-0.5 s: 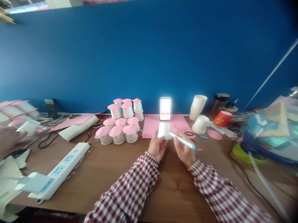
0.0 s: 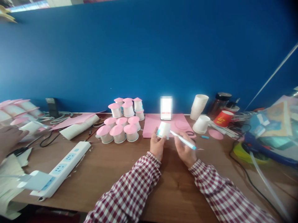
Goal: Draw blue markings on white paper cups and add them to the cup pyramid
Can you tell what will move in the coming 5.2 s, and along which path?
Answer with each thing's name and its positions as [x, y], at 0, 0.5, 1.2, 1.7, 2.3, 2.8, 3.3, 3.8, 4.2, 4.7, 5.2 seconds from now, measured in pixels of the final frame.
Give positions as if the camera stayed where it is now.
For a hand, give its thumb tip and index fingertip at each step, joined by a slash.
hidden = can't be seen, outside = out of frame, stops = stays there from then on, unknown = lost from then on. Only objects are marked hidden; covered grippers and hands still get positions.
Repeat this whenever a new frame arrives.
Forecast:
white paper cup with blue markings: [163, 130] [163, 130] [171, 131] [171, 137] [155, 140] [146, 131] [153, 125] [147, 124] [148, 124] [149, 123] [144, 122]
left hand: [167, 135]/[158, 127] [167, 136]/[158, 127] [173, 142]/[161, 126] [172, 142]/[170, 129] [157, 143]/[152, 131] [149, 134]/[142, 125] [154, 128]/[148, 119] [148, 128]/[143, 118] [152, 133]/[148, 122] [159, 135]/[160, 126] [159, 138]/[159, 131]
right hand: [177, 137]/[174, 133] [180, 133]/[179, 127] [177, 134]/[185, 124] [172, 139]/[178, 126] [176, 136]/[182, 125] [174, 136]/[179, 125] [173, 138]/[178, 127] stops

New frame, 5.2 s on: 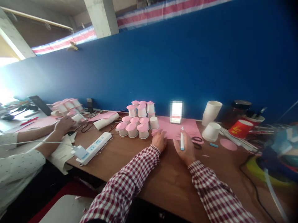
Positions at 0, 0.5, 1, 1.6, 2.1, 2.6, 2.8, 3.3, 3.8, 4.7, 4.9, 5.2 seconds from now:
white paper cup with pink roof: [132, 130] [132, 130] [132, 130] [132, 130] [132, 130] [132, 129] [131, 130] [126, 130] [129, 131] [156, 134] [168, 134] [171, 131]
left hand: [165, 138]/[167, 132] [143, 141]/[139, 134] [143, 145]/[143, 141] [137, 134]/[127, 132] [138, 132]/[127, 131] [138, 132]/[129, 131] [136, 132]/[128, 132] [121, 133]/[128, 129] [125, 133]/[134, 131] [150, 136]/[156, 135] [162, 136]/[168, 135] [166, 132]/[169, 133]

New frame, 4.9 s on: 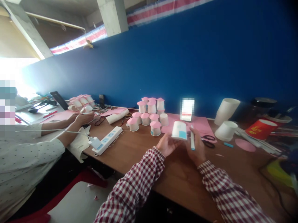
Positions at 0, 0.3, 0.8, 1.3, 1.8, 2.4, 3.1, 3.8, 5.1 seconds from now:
white marker with blue end: [192, 139] [196, 138] [199, 138] [196, 138] [197, 138] [205, 136] [201, 136] stops
white paper cup with pink roof: [179, 130] [183, 128] [185, 127] [181, 127] [182, 128] [182, 129] [181, 130] [182, 131] [183, 132]
left hand: [173, 132]/[180, 131] [177, 129]/[181, 129] [176, 128]/[180, 130] [183, 133]/[181, 129] unknown
right hand: [188, 137]/[190, 128] [193, 135]/[194, 127] [195, 134]/[198, 127] [192, 134]/[193, 128] [191, 134]/[192, 129] [197, 132]/[195, 131] [192, 132]/[191, 132] [191, 134]/[190, 133] [190, 135]/[190, 133]

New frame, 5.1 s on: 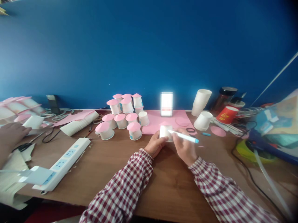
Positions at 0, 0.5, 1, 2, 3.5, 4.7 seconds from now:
left hand: [168, 137]/[171, 130] [169, 137]/[171, 129] [169, 137]/[171, 129] [168, 137]/[171, 130] [167, 136]/[171, 129] [165, 132]/[170, 128]

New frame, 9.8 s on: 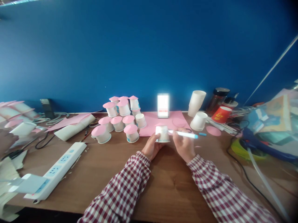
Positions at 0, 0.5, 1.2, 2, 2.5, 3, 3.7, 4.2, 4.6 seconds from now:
white marker with blue end: [183, 134] [184, 134] [184, 134] [183, 134] [183, 134] [181, 141] [185, 134] stops
right hand: [174, 132]/[174, 132] [174, 132]/[174, 132] [175, 132]/[174, 133] [175, 132]/[174, 132] [174, 132]/[174, 132] [171, 137]/[170, 135] [177, 132]/[175, 132] stops

